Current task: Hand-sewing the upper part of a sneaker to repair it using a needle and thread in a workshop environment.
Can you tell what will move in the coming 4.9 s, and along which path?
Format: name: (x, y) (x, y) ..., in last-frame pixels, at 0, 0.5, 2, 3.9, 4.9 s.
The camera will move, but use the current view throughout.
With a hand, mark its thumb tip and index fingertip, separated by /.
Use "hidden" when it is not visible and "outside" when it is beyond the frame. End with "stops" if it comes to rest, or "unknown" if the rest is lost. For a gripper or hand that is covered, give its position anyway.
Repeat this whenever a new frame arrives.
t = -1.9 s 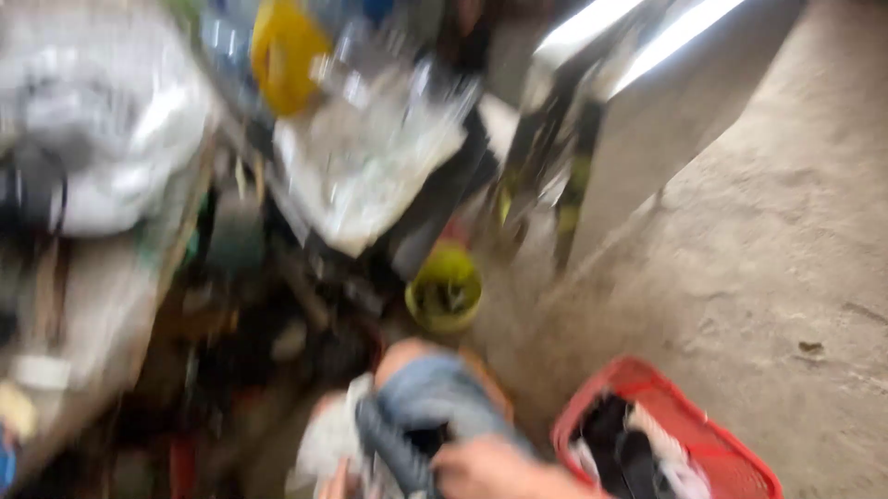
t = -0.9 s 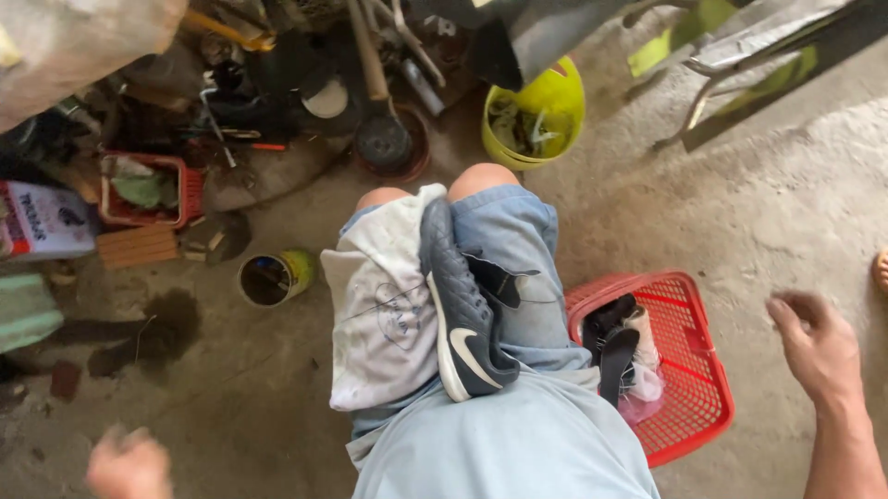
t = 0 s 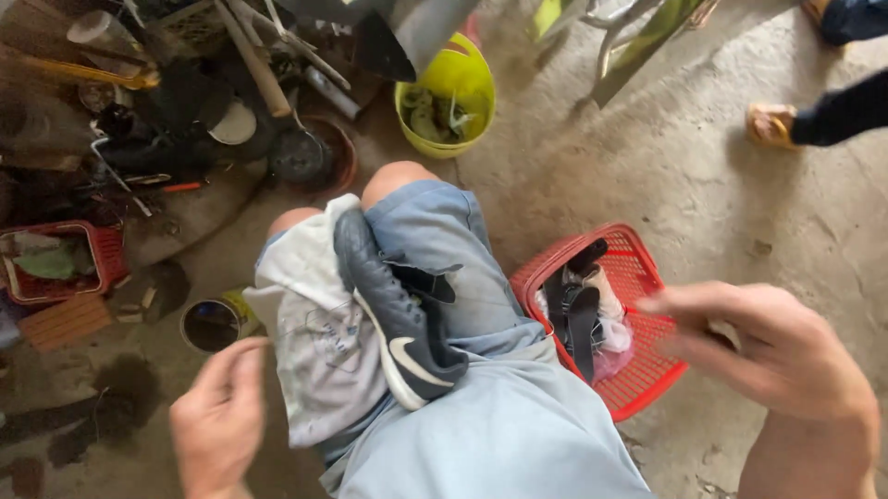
dark sneaker with white swoosh: (393, 313) (397, 306) (461, 283) (559, 181) (386, 304)
wooden-handled sewing awl: hidden hidden (268, 336) hidden outside
left hand: (256, 356)/(264, 345) (299, 413)/(315, 407) (301, 319)/(304, 316) (154, 410)/(156, 374) outside
right hand: (669, 340)/(649, 303) (403, 349)/(447, 352) (472, 345)/(484, 342) (572, 199)/(557, 200) (393, 334)/(425, 345)

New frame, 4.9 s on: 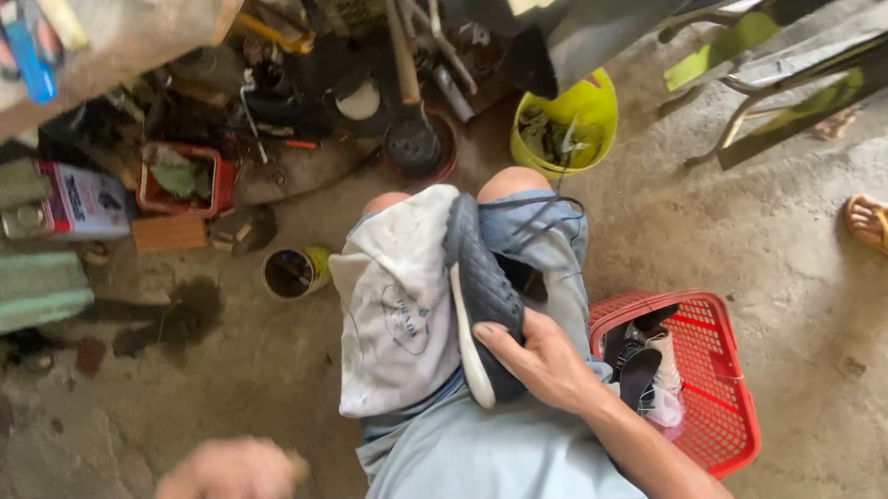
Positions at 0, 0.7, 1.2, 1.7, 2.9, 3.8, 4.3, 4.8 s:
dark sneaker with white swoosh: (486, 298) (493, 304) (494, 305) (495, 303) (489, 297) (489, 300) (480, 317) (477, 332)
wooden-handled sewing awl: (294, 466) (426, 323) (430, 323) (430, 324) (439, 319) (442, 305) (426, 312) (422, 327)
black sewing thread: (395, 312) (395, 312) (395, 312) (395, 312) (395, 312) (395, 312) (465, 332) (546, 354)
left hand: (273, 428)/(280, 474) (435, 353)/(434, 314) (423, 342)/(441, 313) (419, 346)/(440, 315) (438, 328)/(465, 293) (445, 310)/(468, 291) (428, 320)/(449, 306) (422, 336)/(443, 316)
right hand: (482, 328)/(508, 349) (490, 328)/(490, 313) (494, 331)/(507, 328) (493, 329)/(503, 326) (495, 325)/(483, 313) (496, 328)/(482, 311) (519, 323)/(488, 293) (547, 370)/(548, 357)

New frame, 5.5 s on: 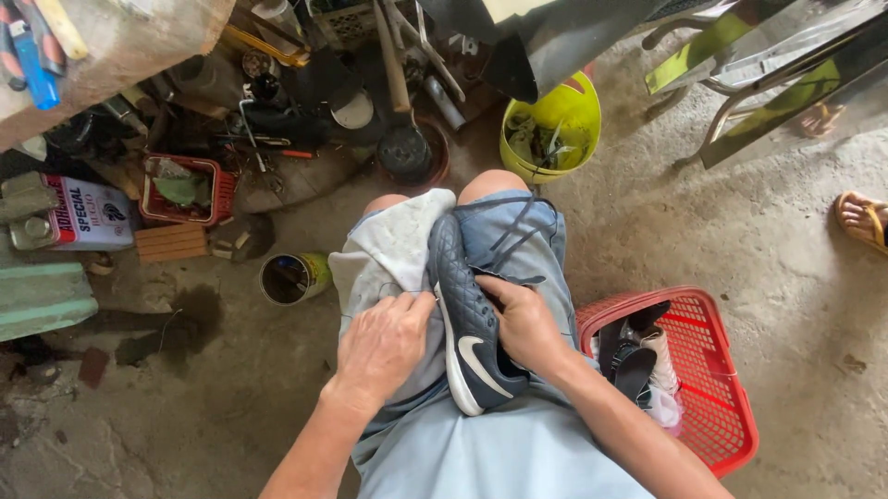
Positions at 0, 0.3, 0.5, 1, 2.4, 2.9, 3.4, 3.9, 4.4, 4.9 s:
wooden-handled sewing awl: (427, 301) (430, 298) (432, 294) (432, 287) (381, 340) (406, 326) (413, 384) (423, 386) (425, 352) (422, 359)
left hand: (419, 314)/(423, 318) (417, 307)/(429, 310) (418, 299)/(431, 301) (424, 302)/(429, 306) (411, 335)/(384, 359) (436, 323)/(416, 315) (446, 383)/(444, 391) (457, 378)/(413, 401) (422, 324)/(409, 356) (459, 349)/(469, 339)

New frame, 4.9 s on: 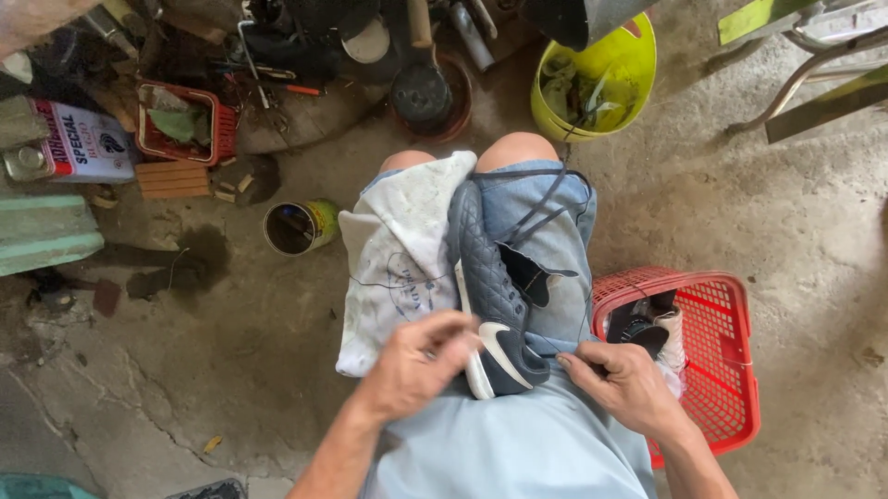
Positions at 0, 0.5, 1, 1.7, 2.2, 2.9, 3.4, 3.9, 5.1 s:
wooden-handled sewing awl: (433, 349) (426, 342) (388, 323) (390, 330) (415, 337) (110, 461) (233, 411) (431, 330) (446, 352)
black sewing thread: (411, 284) (415, 287) (439, 285) (423, 285) (419, 292) (395, 305) (370, 310) (375, 307) (378, 316)
left hand: (475, 345)/(485, 329) (413, 293)/(416, 288) (432, 279)/(413, 254) (429, 294)/(412, 320) (452, 330)/(453, 339) (126, 447)/(141, 464) (444, 313)/(431, 266) (450, 304)/(441, 268) (453, 322)/(458, 306)
right hand: (563, 360)/(601, 380) (565, 356)/(603, 379) (565, 355)/(606, 377) (570, 353)/(608, 376) (607, 347)/(610, 323) (533, 320)/(557, 336) (613, 335)/(608, 370) (531, 324)/(511, 303) (482, 331)/(510, 342)

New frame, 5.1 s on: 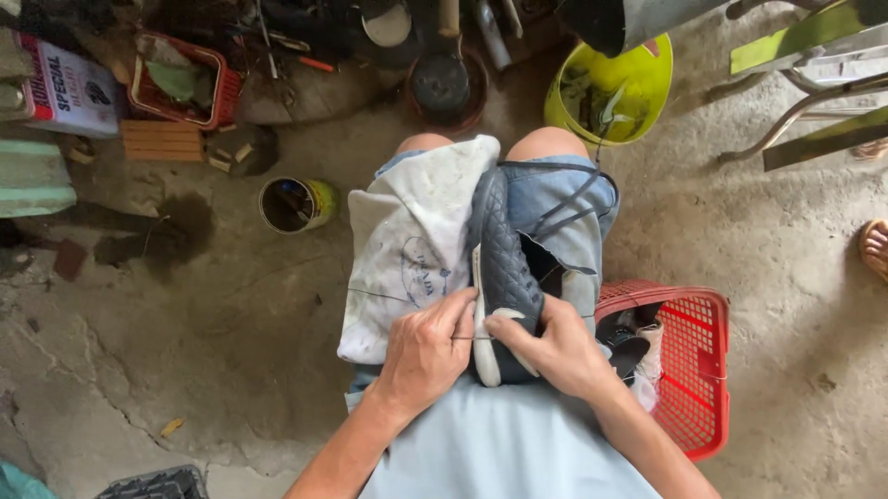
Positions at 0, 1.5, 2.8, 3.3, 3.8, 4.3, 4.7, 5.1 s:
wooden-handled sewing awl: (458, 338) (441, 293) (446, 275) (454, 277) stops
black sewing thread: (388, 297) (387, 285) hidden (585, 301) (562, 368) hidden hidden hidden
left hand: (467, 308)/(473, 293) (435, 317)/(464, 282) (440, 280)/(443, 286) (439, 280)/(446, 285) (432, 285)/(443, 283) (451, 277)/(444, 290) (463, 278)/(450, 288) (460, 271)/(450, 283)
right hand: (492, 321)/(519, 334) (500, 314)/(524, 321) (634, 306)/(634, 292) (596, 308)/(597, 299) (580, 385)/(575, 387) (547, 328)/(535, 317) (495, 291)/(493, 262) (490, 285)/(491, 251)

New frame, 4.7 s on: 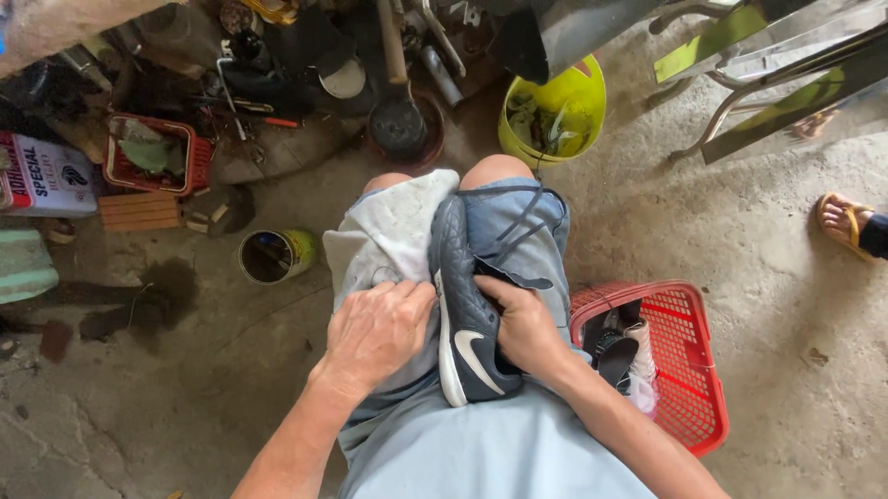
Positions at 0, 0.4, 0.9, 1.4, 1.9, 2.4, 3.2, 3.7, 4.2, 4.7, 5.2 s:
wooden-handled sewing awl: (426, 297) (426, 296) (425, 296) (378, 337) (403, 340) (451, 420) (434, 321) (196, 415) (303, 394) (437, 367) (450, 372)
black sewing thread: hidden hidden hidden (405, 304) (393, 307) (384, 312) (378, 302) (385, 317) (382, 318) (362, 330) (368, 329)
left hand: (430, 301)/(419, 313) (427, 295)/(420, 308) (434, 304)/(409, 311) (413, 337)/(358, 357) (428, 338)/(415, 310) (458, 375)/(439, 411) (429, 302)/(430, 297) (221, 405)/(202, 414) (314, 350)/(307, 323) (435, 337)/(443, 311) (436, 342)/(451, 311)
right hand: (464, 310)/(459, 283) (460, 305)/(457, 273) (483, 303)/(464, 289) (517, 337)/(504, 333) (592, 347)/(591, 372) (467, 350)/(477, 292) (603, 333)/(600, 321) (501, 328)/(499, 328) (581, 342)/(570, 361) (500, 347)/(496, 348) (531, 383)/(509, 365)

